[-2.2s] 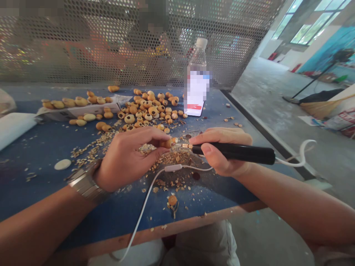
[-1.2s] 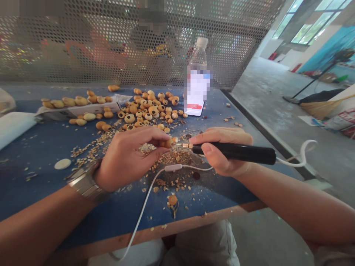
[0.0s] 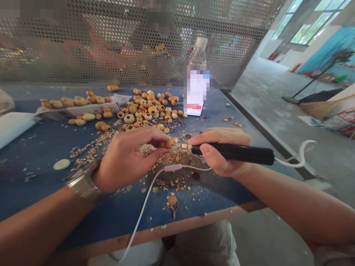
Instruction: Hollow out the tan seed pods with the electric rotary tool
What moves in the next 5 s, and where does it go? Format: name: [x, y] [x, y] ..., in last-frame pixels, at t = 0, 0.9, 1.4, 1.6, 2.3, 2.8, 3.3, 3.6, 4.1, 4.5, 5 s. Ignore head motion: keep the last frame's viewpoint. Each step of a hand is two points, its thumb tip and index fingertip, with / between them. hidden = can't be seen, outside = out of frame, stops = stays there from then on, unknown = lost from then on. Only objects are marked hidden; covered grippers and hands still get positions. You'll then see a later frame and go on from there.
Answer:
black electric rotary tool: [231, 152] [230, 153] [230, 153] [230, 153] [230, 153] [230, 154] [230, 154] [229, 154] [229, 154] [232, 152] [239, 152]
tan seed pod: [167, 144] [166, 144] [167, 144] [167, 144] [167, 145] [166, 145] [166, 145] [167, 145] [166, 145] [166, 143] [162, 137]
left hand: [165, 147]/[171, 144] [167, 148]/[170, 145] [166, 148]/[170, 145] [166, 147]/[170, 145] [166, 148]/[170, 145] [167, 148]/[170, 146] [167, 149]/[170, 146] [167, 148]/[170, 146] [168, 149]/[170, 146] [163, 146]/[168, 143] [162, 143]/[162, 134]

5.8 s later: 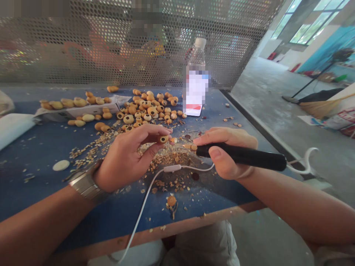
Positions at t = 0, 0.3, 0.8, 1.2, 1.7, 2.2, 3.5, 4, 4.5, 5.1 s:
tan seed pod: [163, 138] [166, 141] [165, 143] stops
left hand: [162, 145]/[168, 134] [162, 145]/[172, 137] [164, 148]/[175, 142] stops

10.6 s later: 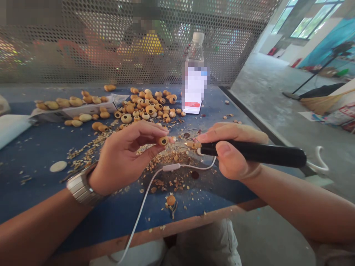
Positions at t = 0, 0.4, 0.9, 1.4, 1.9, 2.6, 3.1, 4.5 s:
black electric rotary tool: hidden [246, 153] [243, 154] [244, 153] [242, 154] [242, 154] [242, 152] [209, 138]
left hand: [164, 148]/[167, 139] [163, 148]/[173, 141] [164, 148]/[173, 143] [164, 148]/[173, 144] [165, 148]/[171, 146] [164, 148]/[170, 146] [165, 148]/[169, 145] [164, 144]/[165, 134]

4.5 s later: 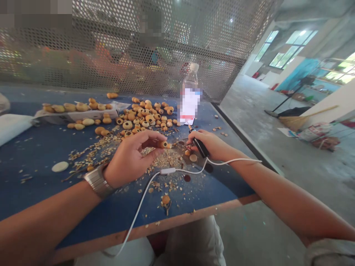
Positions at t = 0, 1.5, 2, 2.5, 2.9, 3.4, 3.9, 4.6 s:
black electric rotary tool: [200, 146] [195, 141] [202, 148] [233, 138] [225, 158] [222, 161] stops
tan seed pod: [164, 144] [165, 149] [164, 145] [162, 143] [165, 147] [167, 150] stops
small tan pod cap: [187, 152] [170, 147] [188, 152] [182, 149] stops
left hand: [164, 150]/[165, 141] [169, 157]/[168, 149] [165, 151]/[167, 142] [164, 149]/[165, 141] [162, 152]/[169, 145] [165, 153]/[172, 149] [165, 153]/[171, 150] [165, 154]/[169, 151]
right hand: [191, 149]/[191, 145] [171, 152]/[185, 135] [187, 151]/[190, 144] [235, 135]/[195, 136] [197, 155]/[190, 155] [194, 156]/[188, 156] stops

